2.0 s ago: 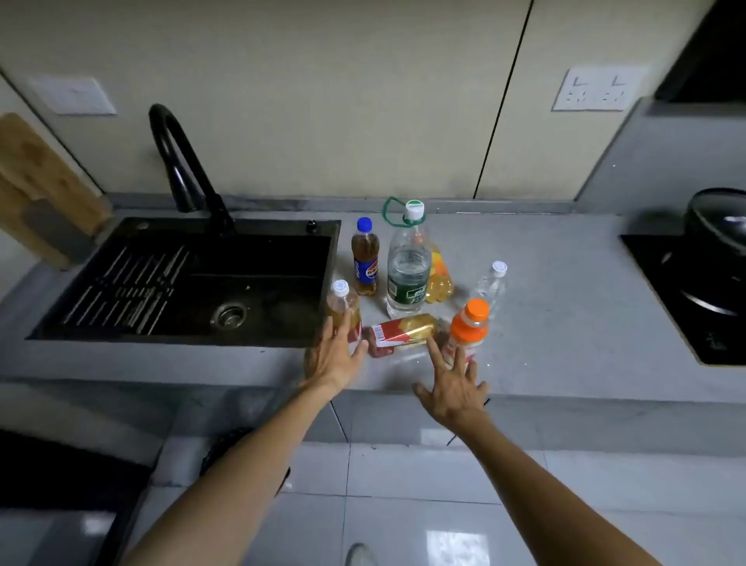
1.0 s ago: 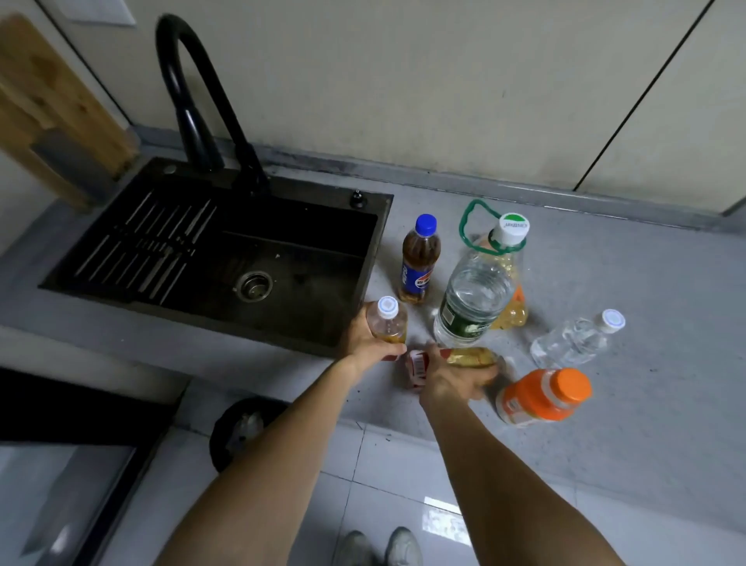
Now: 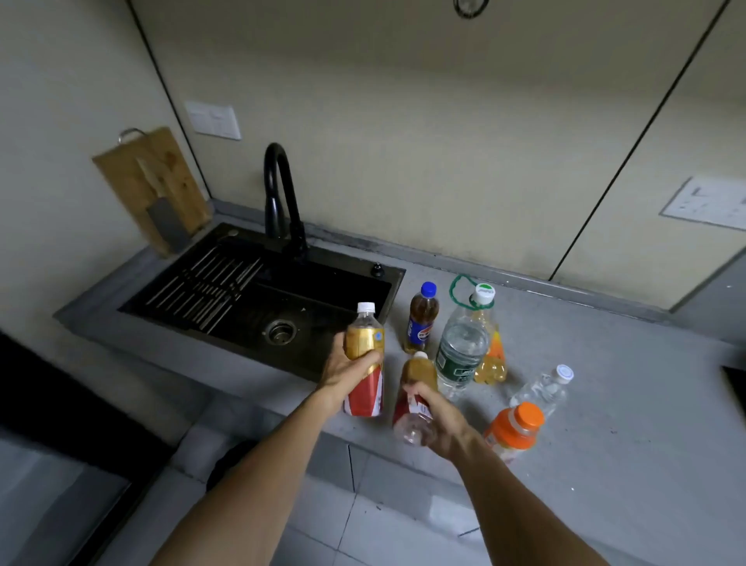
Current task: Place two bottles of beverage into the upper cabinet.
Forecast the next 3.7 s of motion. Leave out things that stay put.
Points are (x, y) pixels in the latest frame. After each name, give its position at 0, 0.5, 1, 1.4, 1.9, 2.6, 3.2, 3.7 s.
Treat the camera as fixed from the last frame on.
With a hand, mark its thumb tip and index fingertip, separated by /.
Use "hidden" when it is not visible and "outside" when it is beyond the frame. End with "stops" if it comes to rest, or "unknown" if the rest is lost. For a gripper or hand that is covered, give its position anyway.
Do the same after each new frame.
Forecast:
gold and red labeled drink bottle: (365, 362) (338, 283) (130, 196) outside outside outside outside outside
gold and red labeled drink bottle: (416, 399) (393, 282) (210, 189) outside outside outside outside outside
left hand: (383, 356)/(359, 334) (348, 262)/(325, 253) (132, 156)/(133, 159) outside outside outside outside outside
right hand: (400, 391)/(403, 399) (392, 266)/(393, 253) (187, 167)/(215, 133) outside outside outside outside outside

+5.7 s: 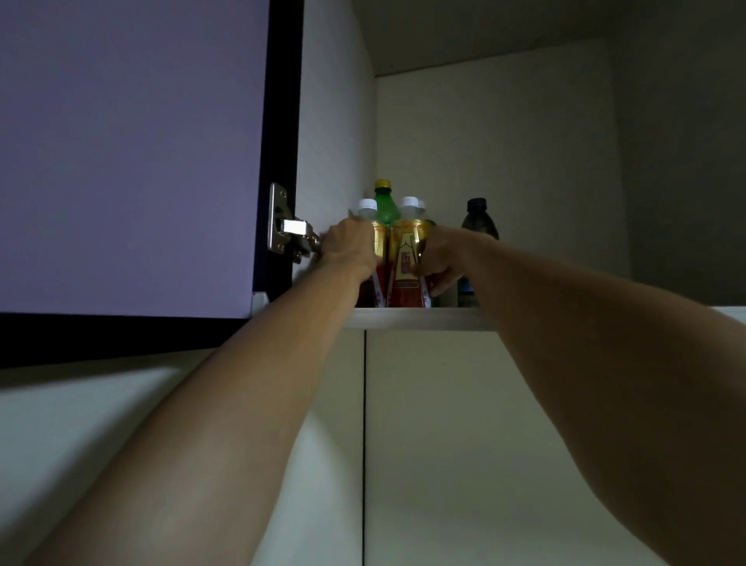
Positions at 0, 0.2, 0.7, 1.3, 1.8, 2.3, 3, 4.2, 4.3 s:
left hand: (382, 259)/(357, 229) (381, 260)/(361, 232) (394, 276)/(390, 227) outside/(682, 454) unknown
right hand: (405, 271)/(415, 264) (409, 263)/(419, 254) (402, 285)/(421, 208) outside unknown

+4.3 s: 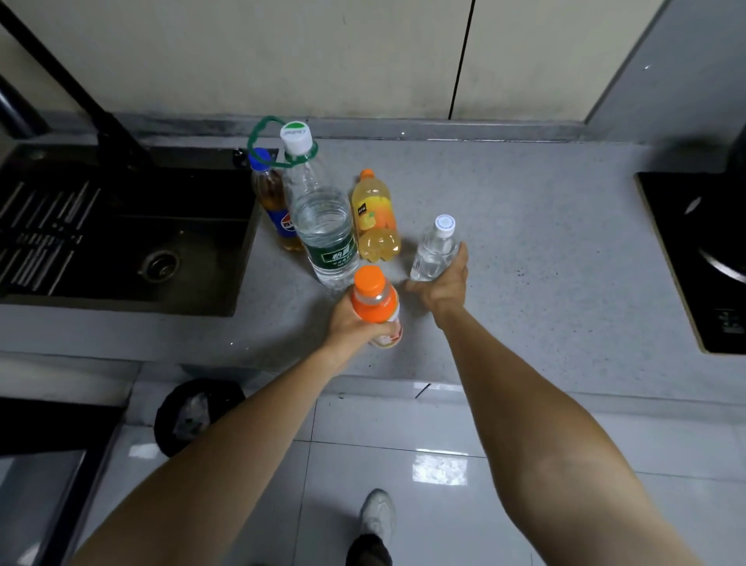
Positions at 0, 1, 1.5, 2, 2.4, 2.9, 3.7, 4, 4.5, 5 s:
orange and white drink bottle: (377, 307) (167, 336) outside hidden hidden hidden hidden hidden hidden hidden
small clear bottle with white cap: (434, 252) (293, 313) outside hidden hidden hidden hidden hidden hidden hidden
left hand: (398, 333)/(378, 292) (198, 357)/(168, 313) outside unknown
right hand: (400, 282)/(462, 246) (277, 347)/(335, 304) outside unknown

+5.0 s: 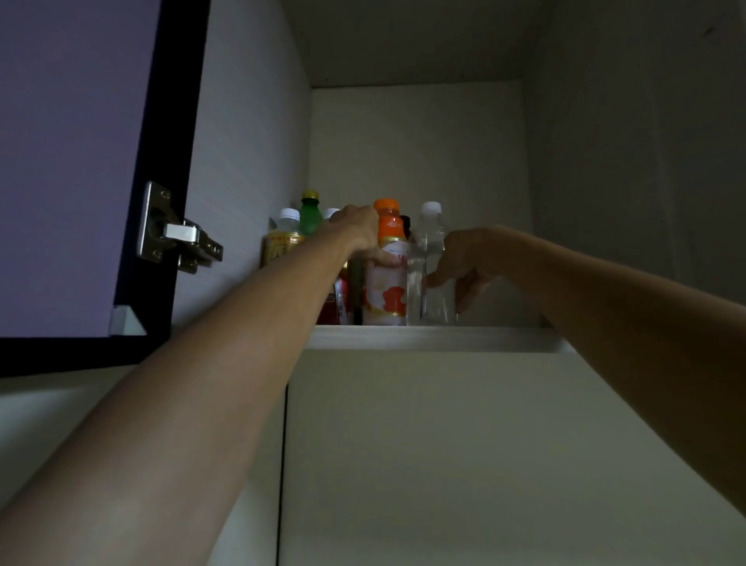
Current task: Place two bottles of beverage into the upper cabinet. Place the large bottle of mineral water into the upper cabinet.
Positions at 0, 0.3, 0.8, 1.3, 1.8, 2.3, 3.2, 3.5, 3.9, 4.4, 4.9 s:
small clear bottle with white cap: (432, 265) (420, 267) (420, 266) (412, 262) stops
left hand: (403, 263)/(373, 239) (391, 268)/(365, 242) (379, 253)/(361, 242) (393, 269)/(365, 235) (592, 338)/(526, 221) unknown
right hand: (428, 287)/(443, 286) (418, 294)/(428, 290) (398, 269)/(431, 238) (414, 282)/(436, 177) (726, 442)/outside unknown

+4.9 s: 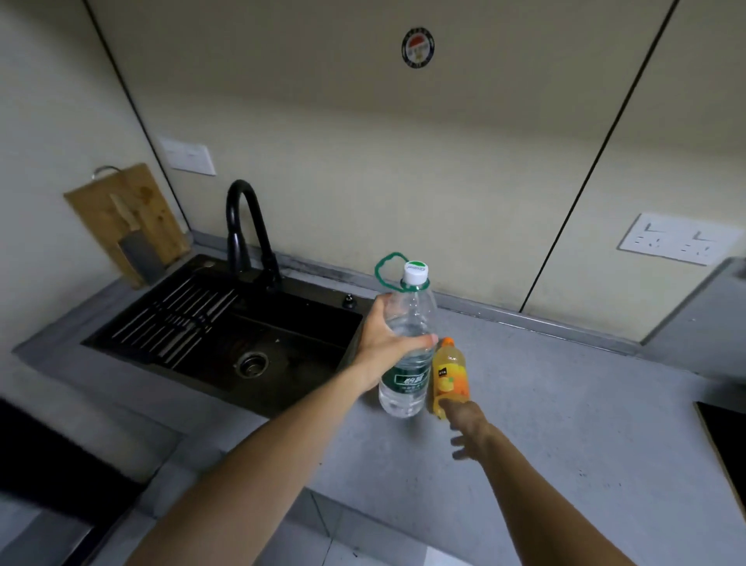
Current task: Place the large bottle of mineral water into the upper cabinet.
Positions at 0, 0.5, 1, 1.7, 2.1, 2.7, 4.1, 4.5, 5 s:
large water bottle with green label: (407, 343) (372, 279) (158, 125) hidden hidden hidden outside outside outside
left hand: (439, 343)/(404, 301) (392, 252)/(357, 218) (178, 224)/(111, 119) unknown
right hand: (436, 395)/(448, 407) (399, 340)/(368, 335) (231, 252)/(179, 238) unknown

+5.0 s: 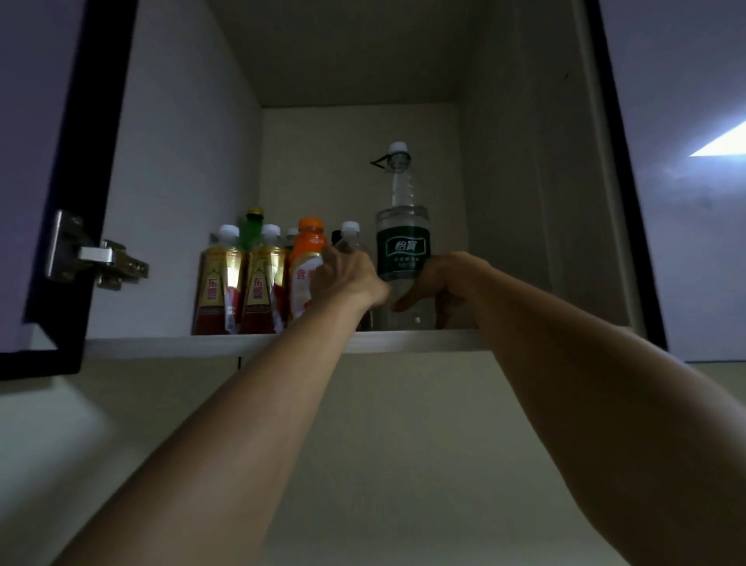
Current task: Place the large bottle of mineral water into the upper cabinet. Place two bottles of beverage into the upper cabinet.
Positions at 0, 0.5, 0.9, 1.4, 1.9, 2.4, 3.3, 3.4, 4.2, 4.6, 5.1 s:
large water bottle with green label: (403, 240) (398, 240) (401, 236) (422, 246) (422, 246) hidden hidden hidden hidden hidden hidden
left hand: (385, 284)/(354, 260) (376, 302)/(360, 289) (389, 277)/(374, 272) (449, 318)/(417, 280) outside unknown
right hand: (388, 324)/(406, 290) (398, 318)/(424, 289) (399, 322)/(417, 271) (485, 385)/(460, 303) outside unknown

